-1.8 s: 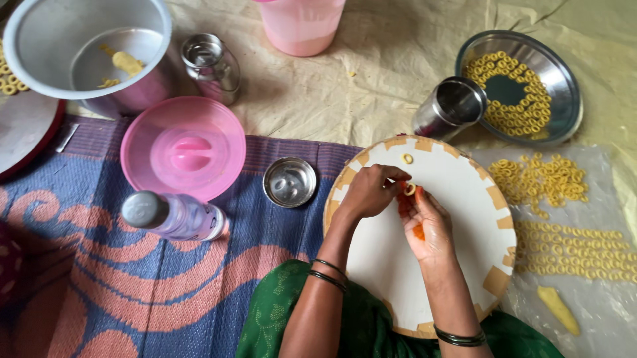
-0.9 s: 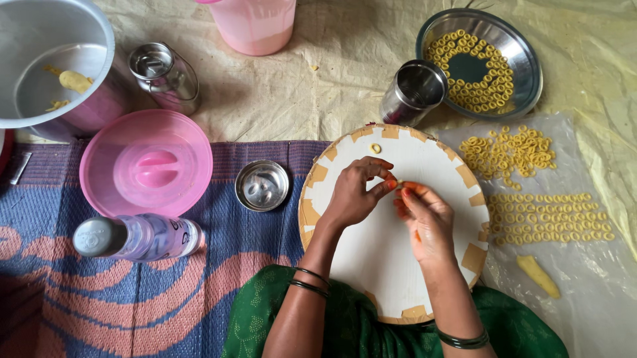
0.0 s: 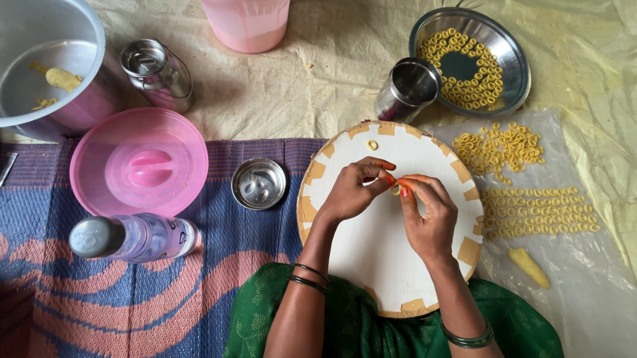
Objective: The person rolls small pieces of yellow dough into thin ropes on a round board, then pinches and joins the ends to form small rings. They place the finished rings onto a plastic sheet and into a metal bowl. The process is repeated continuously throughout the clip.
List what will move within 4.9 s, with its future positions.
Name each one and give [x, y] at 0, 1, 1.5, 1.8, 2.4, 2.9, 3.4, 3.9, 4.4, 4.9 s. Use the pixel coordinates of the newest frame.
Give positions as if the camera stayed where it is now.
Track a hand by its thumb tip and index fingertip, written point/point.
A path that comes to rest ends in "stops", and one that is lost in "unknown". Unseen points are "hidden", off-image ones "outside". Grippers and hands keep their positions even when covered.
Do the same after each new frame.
small yellow dough ring: [395, 189] [379, 172] [374, 169] [370, 165] [365, 163] [361, 164] [362, 158] [362, 154] [371, 166] [379, 177]
left hand: [390, 184]/[393, 185] [372, 166]/[379, 172] [372, 167]/[376, 168] [365, 164]/[369, 166] [358, 157]/[364, 163] [356, 157]/[363, 160] [358, 159]/[363, 156] [358, 157]/[362, 155] [372, 166]/[363, 163] [376, 175]/[375, 172]
right hand: [405, 189]/[402, 179] [395, 199]/[390, 192] [394, 200]/[389, 194] [394, 200]/[389, 194] [393, 200]/[388, 195] [393, 200]/[388, 195] [393, 201]/[389, 196] [393, 201]/[388, 196] [393, 200]/[387, 195] [399, 185]/[386, 180]

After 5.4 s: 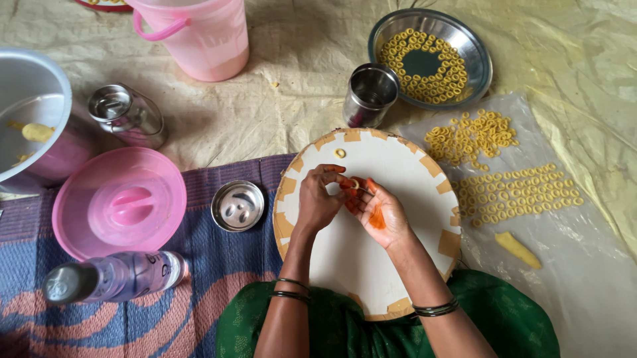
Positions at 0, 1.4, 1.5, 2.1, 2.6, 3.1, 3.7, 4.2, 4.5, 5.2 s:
left hand: [348, 191]/[350, 183] [344, 188]/[342, 181] [344, 188]/[342, 180] [344, 188]/[342, 180] [344, 188]/[341, 181] [343, 186]/[341, 179] [317, 169]/[315, 161] [318, 169]/[316, 161] [321, 171]/[320, 164] [313, 172]/[313, 167]
right hand: [372, 180]/[358, 181] [465, 229]/[465, 225] [466, 226]/[464, 220] [485, 227]/[483, 223] [467, 232]/[476, 230] [467, 230]/[473, 229] [445, 181]/[445, 176] [343, 163]/[342, 156] [441, 172]/[444, 166] [463, 230]/[460, 226]

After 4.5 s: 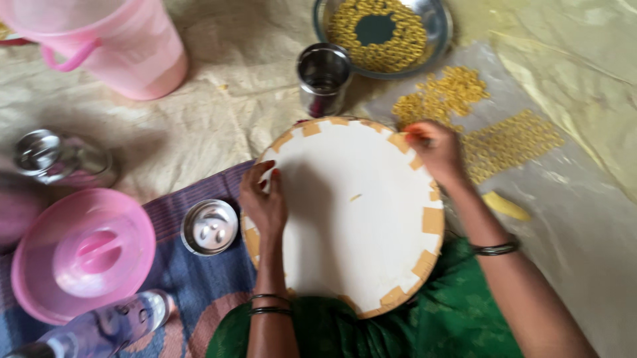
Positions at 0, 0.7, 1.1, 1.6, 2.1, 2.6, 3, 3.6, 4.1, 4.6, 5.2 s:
yellow dough log: [506, 206] [506, 206] [506, 206] [506, 206] [492, 202] [491, 198] [450, 178] [415, 189] [383, 199] [379, 213] [379, 215]
left hand: [275, 170]/[272, 163] [269, 172]/[268, 167] [272, 172]/[270, 165] [305, 181]/[303, 171] [298, 178]/[295, 169] [295, 179]/[293, 169] [287, 179]/[278, 164] [305, 178]/[286, 155] [300, 170]/[286, 154] [298, 167]/[286, 152] [289, 167]/[282, 150]
right hand: [406, 141]/[408, 134] [444, 193]/[441, 189] [453, 180]/[451, 172] [355, 205]/[351, 198] [499, 195]/[498, 188] [486, 210]/[494, 192] [455, 192]/[457, 174] [323, 188]/[339, 154] [323, 201]/[322, 168] [323, 229]/[325, 195] [325, 239]/[320, 205]

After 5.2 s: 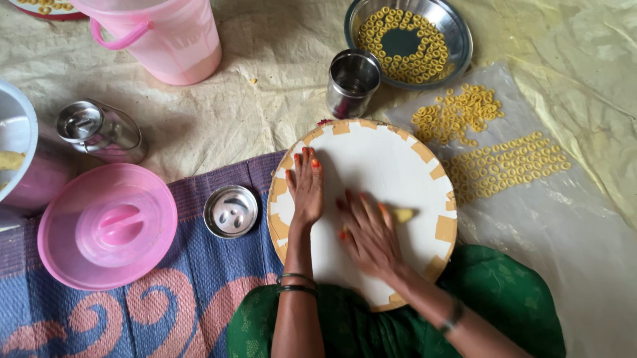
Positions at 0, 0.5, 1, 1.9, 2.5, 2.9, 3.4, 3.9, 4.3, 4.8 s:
yellow dough log: [400, 214] [395, 189] [374, 206] [365, 183] [384, 221] [378, 186] [394, 228] [396, 196] [391, 224] [383, 180]
left hand: [316, 163]/[308, 148] [323, 165]/[311, 148] [326, 167]/[310, 150] [328, 166]/[311, 149] [329, 167]/[311, 150] [329, 168]/[312, 150] [327, 164]/[313, 148] stops
right hand: [344, 234]/[342, 201] [334, 207]/[332, 169] [346, 208]/[358, 169] [356, 149]/[363, 117] [389, 214]/[394, 182] [374, 167]/[377, 134] [358, 239]/[379, 200] [342, 205]/[336, 176] [360, 234]/[361, 220] [387, 171]/[384, 156]

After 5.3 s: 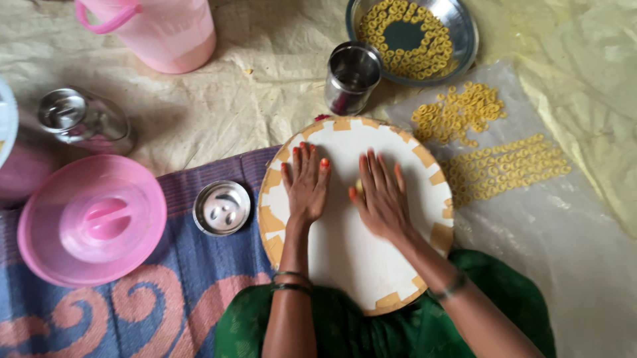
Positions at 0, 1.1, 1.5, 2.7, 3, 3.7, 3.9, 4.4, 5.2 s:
yellow dough log: [361, 187] [352, 213] [354, 232] [383, 206] [390, 200] [353, 220] [354, 196] [370, 252] [362, 222]
right hand: [353, 190]/[367, 157] [345, 223]/[353, 196] [342, 234]/[359, 197] [333, 195]/[343, 157] [332, 172]/[344, 136] [346, 216]/[349, 179] [341, 158]/[353, 124] [375, 282]/[386, 234] [361, 223]/[356, 185]

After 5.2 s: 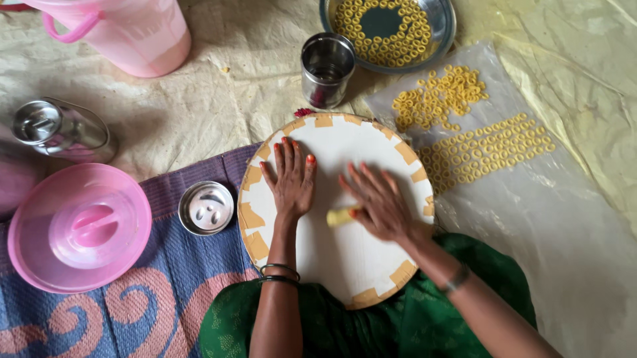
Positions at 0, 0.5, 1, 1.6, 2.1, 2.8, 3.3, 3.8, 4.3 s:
yellow dough log: [350, 214] [360, 204] [378, 209] [365, 185] [371, 229] [364, 184] [361, 234] [349, 187] [361, 234]
left hand: [313, 160]/[292, 142] [306, 158]/[291, 140] [299, 154]/[289, 137] [272, 153]/[270, 136] [274, 152]/[275, 136] [278, 154]/[277, 140] [283, 151]/[278, 137] stops
right hand: [349, 215]/[342, 177] [324, 192]/[344, 157] [321, 224]/[312, 196] [297, 169]/[300, 133] [317, 266]/[316, 228] [296, 162]/[308, 127] [340, 250]/[338, 212] [321, 158]/[334, 121] [346, 256]/[345, 214]

